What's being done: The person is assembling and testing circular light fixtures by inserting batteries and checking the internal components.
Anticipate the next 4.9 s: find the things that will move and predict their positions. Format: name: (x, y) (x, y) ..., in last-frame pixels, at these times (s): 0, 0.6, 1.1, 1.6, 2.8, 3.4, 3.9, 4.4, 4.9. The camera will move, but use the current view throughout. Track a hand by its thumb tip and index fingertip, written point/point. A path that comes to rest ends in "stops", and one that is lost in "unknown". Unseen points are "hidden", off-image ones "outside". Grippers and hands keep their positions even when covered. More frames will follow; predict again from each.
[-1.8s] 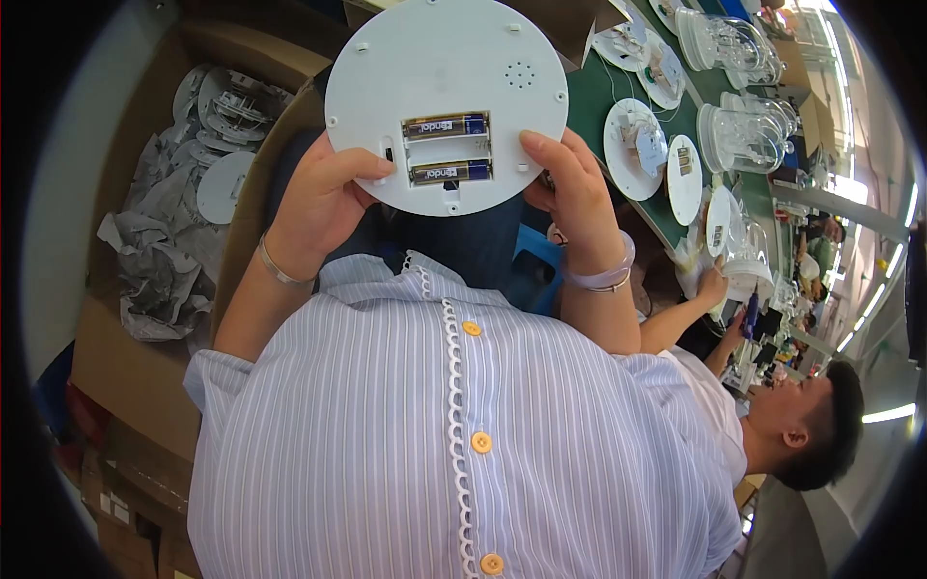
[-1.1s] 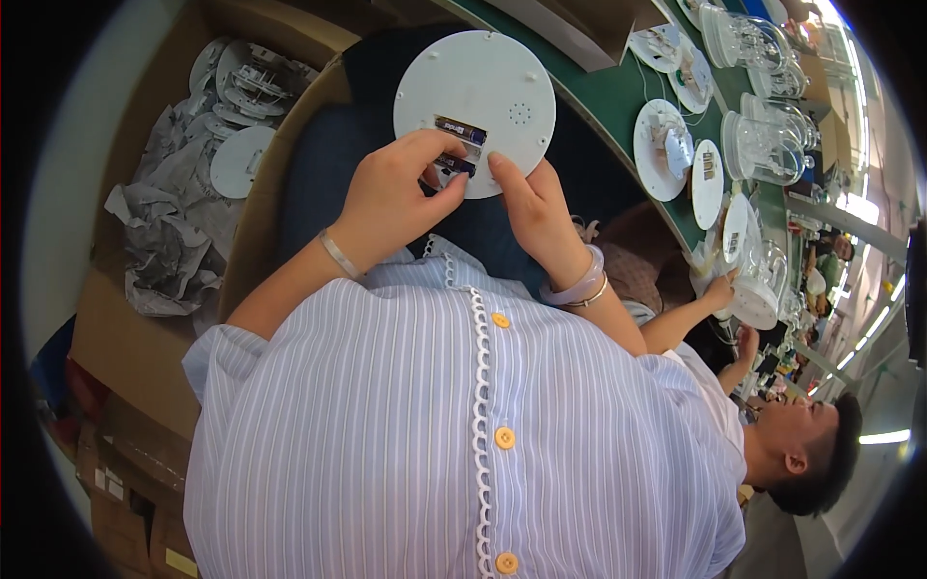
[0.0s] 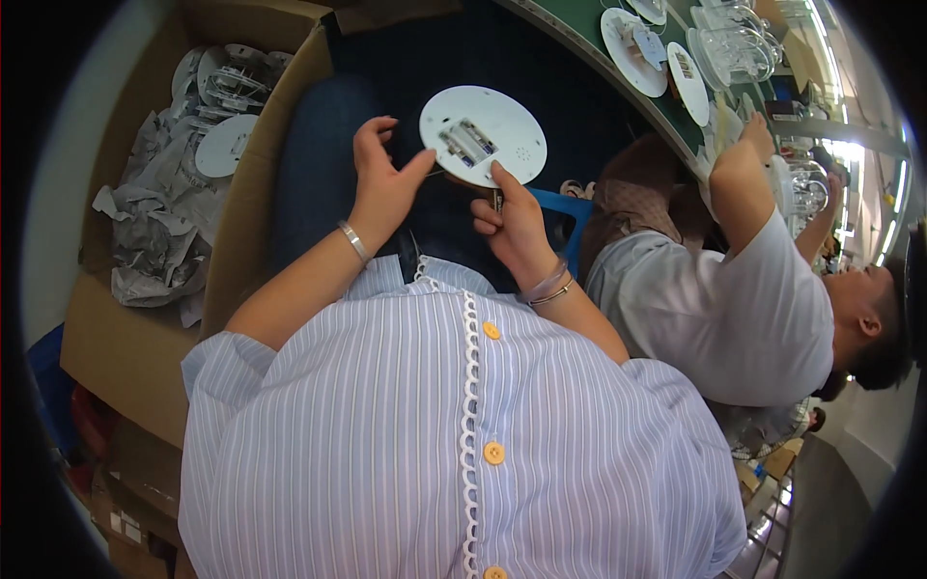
white round light fixture base: (482, 136) (412, 181) (387, 183) (388, 179) (372, 175) (371, 181) (366, 175) (379, 167) (391, 176)
blue and gold battery: (458, 149) (375, 164) (377, 145) (383, 140) (427, 153) (427, 159) (424, 151) (388, 179) (414, 154)
blue and gold battery: (477, 136) (403, 172) (397, 160) (398, 155) (371, 164) (368, 168) (362, 168) (368, 175) (385, 190)
left hand: (431, 158)/(401, 128) (368, 130)/(401, 139) (390, 99)/(399, 144) (384, 100)/(405, 100) (367, 106)/(400, 111) (359, 122)/(394, 117) (341, 122)/(382, 108) (366, 112)/(407, 106) (374, 134)/(409, 121)
right hand: (494, 166)/(473, 163) (434, 220)/(438, 218) (384, 168)/(405, 114) (382, 156)/(397, 109) (421, 162)/(424, 140) (422, 164)/(424, 147) (407, 158)/(393, 155) (372, 184)/(376, 170) (379, 195)/(376, 178)

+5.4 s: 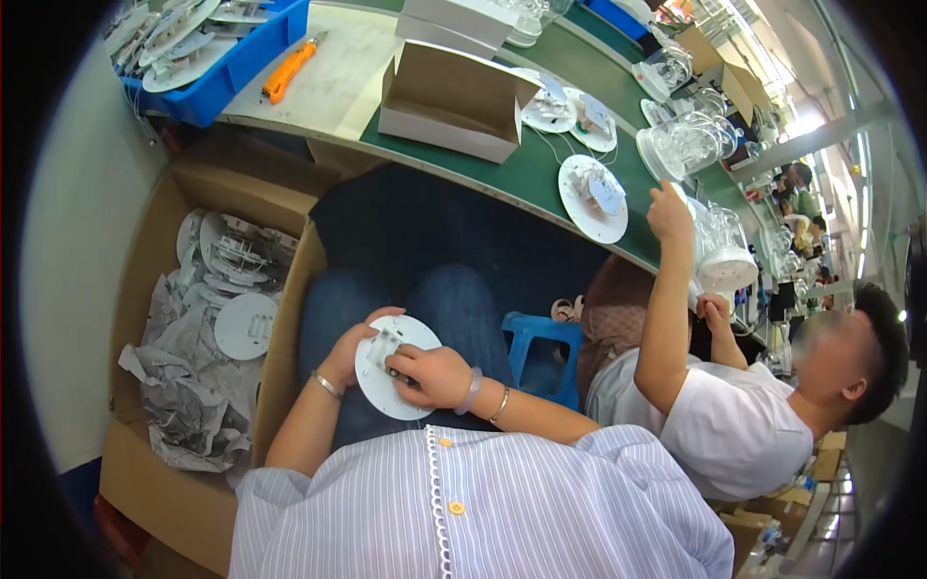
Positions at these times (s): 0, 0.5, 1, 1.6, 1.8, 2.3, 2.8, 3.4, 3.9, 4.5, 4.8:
white round light fixture base: (395, 358) (391, 350) (391, 335) (391, 336) (390, 341) (391, 348) (390, 347) stops
blue and gold battery: (433, 326) (447, 303) (447, 285) (470, 261) (532, 191) (514, 134) (517, 151) (521, 143) stops
blue and gold battery: (397, 375) (434, 298) (454, 291) (474, 268) (536, 192) (522, 175) (508, 160) (509, 149) stops
blue and gold battery: hidden hidden (442, 277) (464, 254) (527, 187) (522, 159) (518, 134) stops
blue and gold battery: hidden (437, 124) (437, 124) (437, 124) (437, 124) (437, 124) (437, 124) (437, 124) (410, 125) (385, 127) (375, 128)
right hand: (402, 381)/(392, 363) (439, 279)/(428, 290) (446, 272)/(435, 283) (457, 269)/(448, 260) (513, 192)/(522, 172) (499, 145)/(513, 132) (499, 168)/(530, 132) (503, 157)/(516, 131) (402, 147)/(409, 126) (382, 111)/(391, 127) (378, 125)/(393, 131)

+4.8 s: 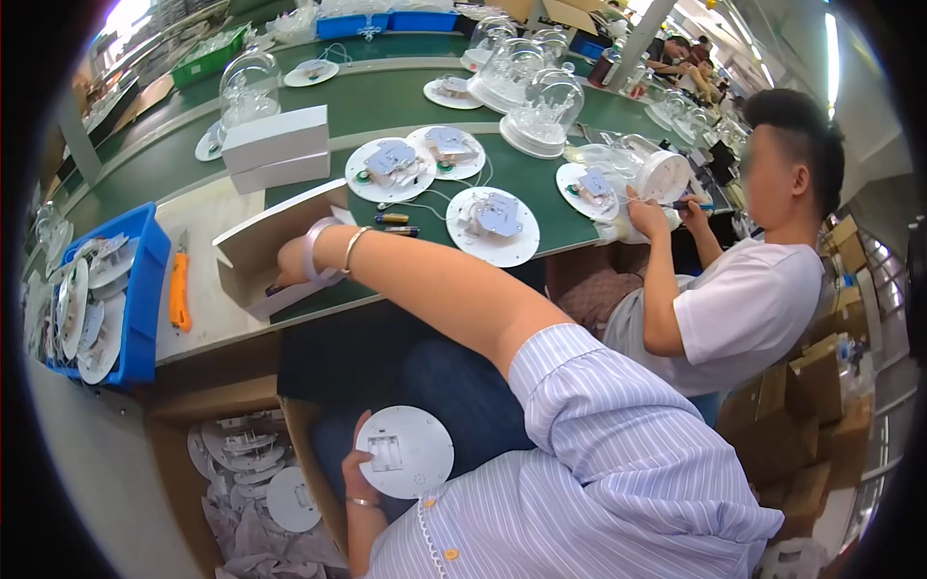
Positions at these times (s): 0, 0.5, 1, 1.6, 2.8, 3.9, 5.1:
white round light fixture base: (404, 452) (411, 450) (421, 455) (427, 461) (418, 460) (431, 464) (427, 461)
blue and gold battery: (275, 288) (368, 354) (403, 414) (398, 473) (394, 459) (404, 466) (400, 450)
blue and gold battery: hidden (371, 387) (406, 433) (399, 483) (393, 461) (411, 468) (402, 456)
left hand: (366, 457)/(370, 417) (372, 455)/(377, 413) (384, 452)/(389, 408) (374, 432)/(391, 410) (395, 463)/(384, 412) (401, 474)/(396, 420) (409, 456)/(394, 419)
right hand: (275, 289)/(291, 281) (374, 354)/(363, 378) (415, 422)/(408, 416) (415, 455)/(391, 464) (407, 445)/(394, 418) (413, 455)/(400, 422) (413, 472)/(380, 421)

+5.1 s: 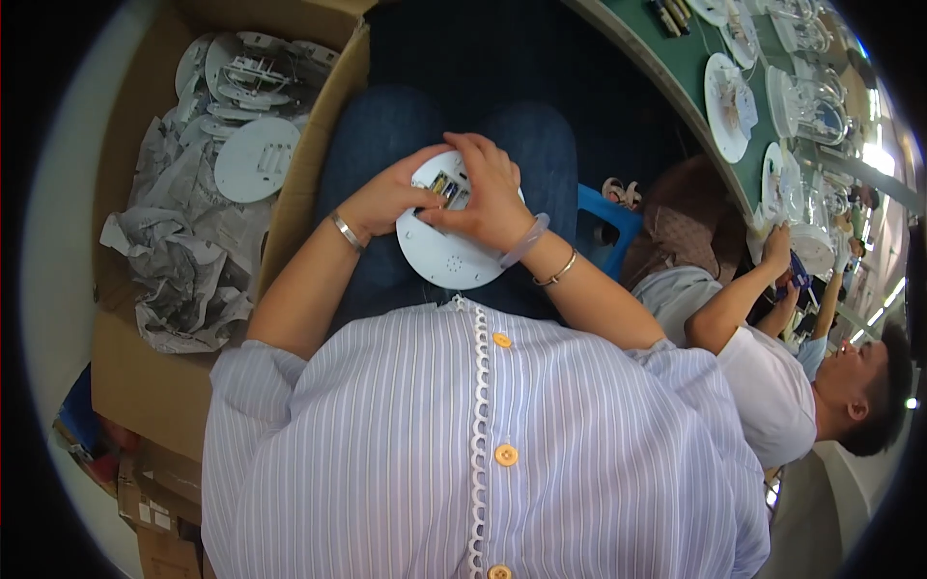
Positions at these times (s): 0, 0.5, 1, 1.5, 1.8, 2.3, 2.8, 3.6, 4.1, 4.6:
white round light fixture base: (458, 220) (471, 213) (468, 204) (469, 202) (468, 205) (468, 204) (465, 159) (499, 181) (503, 185) (493, 178)
blue and gold battery: (437, 185) (438, 192) (431, 187) (433, 185) (433, 186) (432, 185) (422, 155) (461, 185) (463, 188) (449, 185)
blue and gold battery: (449, 193) (449, 197) (442, 194) (444, 192) (444, 190) (444, 189) (436, 157) (479, 182) (480, 188) (467, 184)
blue and gold battery: hidden hidden hidden hidden hidden outside (605, 31) (499, 185) (498, 185) (485, 180)
left hand: (446, 199)/(462, 150) (444, 218)/(470, 149) (439, 217)/(461, 143) (442, 212)/(463, 142) (441, 211)/(463, 141) (441, 211)/(463, 141) (438, 175)/(444, 130) (482, 197)/(462, 140) (482, 199)/(463, 143) (456, 180)/(452, 142)
right hand: (431, 219)/(453, 137) outside outside outside outside outside (595, 57)/(592, 20) (506, 211)/(546, 156) (505, 218)/(564, 133) (527, 183)/(574, 121)

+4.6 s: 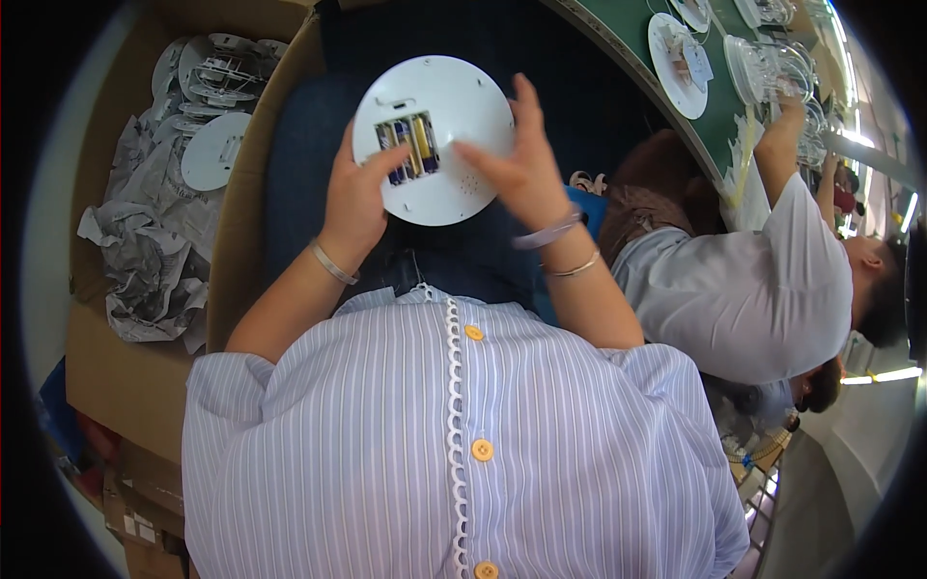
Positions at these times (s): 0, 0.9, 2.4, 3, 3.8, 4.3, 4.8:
white round light fixture base: (433, 140) (400, 81) (416, 118) (405, 116) (248, 129) (269, 116) (265, 124)
blue and gold battery: (388, 151) (320, 119) (351, 155) (341, 153) hidden hidden hidden
blue and gold battery: (407, 148) (337, 101) (370, 145) (357, 144) hidden hidden hidden
blue and gold battery: (424, 143) (356, 85) (388, 133) (374, 134) hidden hidden hidden
left hand: (394, 142)/(392, 110) (303, 101)/(344, 69) (351, 103)/(365, 83) (325, 102)/(357, 82) (260, 116)/(302, 76) (266, 114)/(320, 68) (277, 115)/(318, 77)
right hand: (465, 138)/(516, 83) (443, 227)/(422, 221) (484, 189)/(469, 165) (463, 214)/(453, 194) (447, 248)/(438, 228) (457, 243)/(447, 221) (457, 236)/(447, 214)

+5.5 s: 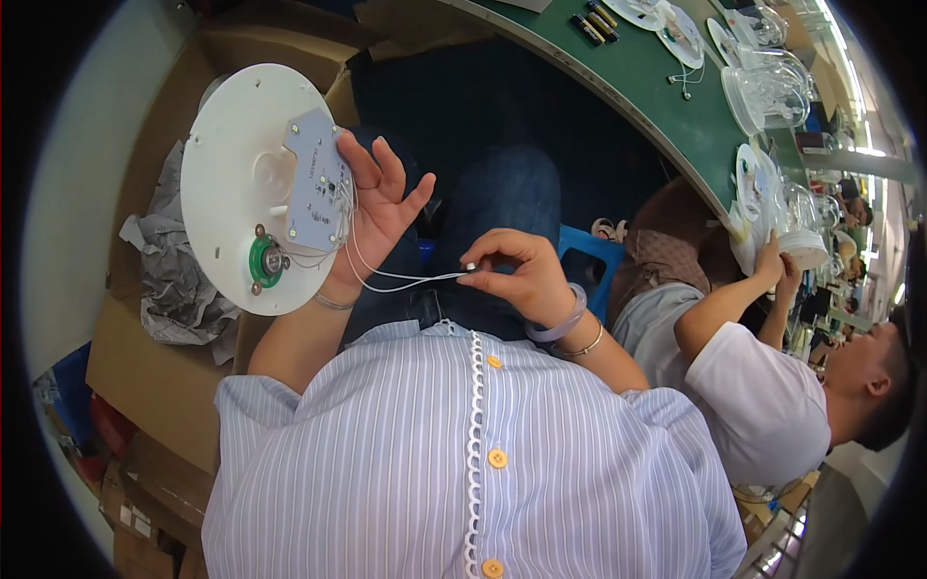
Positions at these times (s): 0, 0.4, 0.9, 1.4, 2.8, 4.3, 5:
white round light fixture base: (264, 190) (267, 176) (263, 207) (271, 187) (494, 200) (519, 237) (510, 239)
blue and gold battery: hidden hidden hidden hidden (444, 225) (467, 250) (457, 250)
blue and gold battery: hidden hidden hidden hidden (460, 218) (484, 246) (473, 247)
blue and gold battery: hidden hidden hidden hidden (475, 211) (501, 244) (489, 245)
left hand: (314, 160)/(339, 128) (317, 149)/(341, 121) (323, 162)/(349, 144) (338, 154)/(359, 135) (428, 182)/(451, 172) (462, 210)/(482, 206) (457, 212)/(476, 212)
right hand: (469, 283)/(467, 261) (562, 274)/(568, 249) (626, 197)/(623, 177) (617, 208)/(612, 187) (591, 227)/(586, 216) (595, 237)/(588, 225) (587, 245)/(582, 233)

